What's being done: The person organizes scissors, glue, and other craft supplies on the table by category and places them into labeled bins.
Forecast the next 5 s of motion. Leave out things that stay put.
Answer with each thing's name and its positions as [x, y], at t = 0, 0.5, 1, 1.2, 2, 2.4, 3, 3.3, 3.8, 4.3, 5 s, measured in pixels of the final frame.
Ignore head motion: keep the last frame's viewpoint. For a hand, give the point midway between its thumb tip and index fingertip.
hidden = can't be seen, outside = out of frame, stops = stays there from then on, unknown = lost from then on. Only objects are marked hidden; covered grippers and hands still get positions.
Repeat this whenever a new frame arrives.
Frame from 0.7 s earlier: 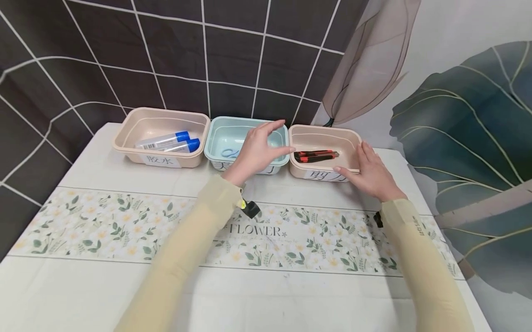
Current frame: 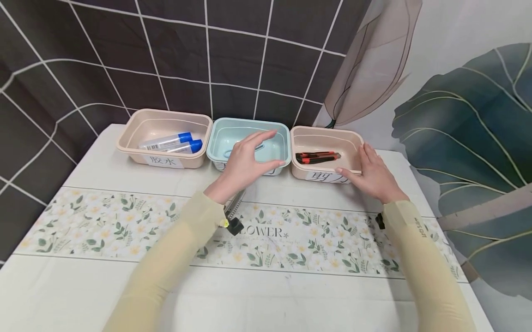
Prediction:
silver and black utility knife: [234, 204] [234, 204] [234, 204] [234, 204] [234, 204] [234, 204] [233, 205] [234, 205] [242, 215] [242, 214] [250, 212]
left hand: [283, 146] [270, 159] [257, 181] [249, 193] [235, 211] [235, 216] [233, 213] [234, 213] [235, 217] [236, 219] [245, 216]

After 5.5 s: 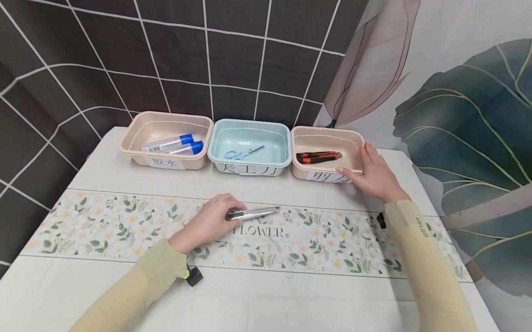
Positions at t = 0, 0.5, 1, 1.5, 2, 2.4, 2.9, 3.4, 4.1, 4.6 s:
silver and black utility knife: [253, 213] [259, 206] [273, 190] [288, 178] [302, 171] [312, 157] [324, 148] [323, 165] hidden hidden
left hand: [247, 217] [253, 210] [267, 194] [281, 181] [297, 174] [306, 161] [320, 151] [331, 148] [311, 132] [257, 131]

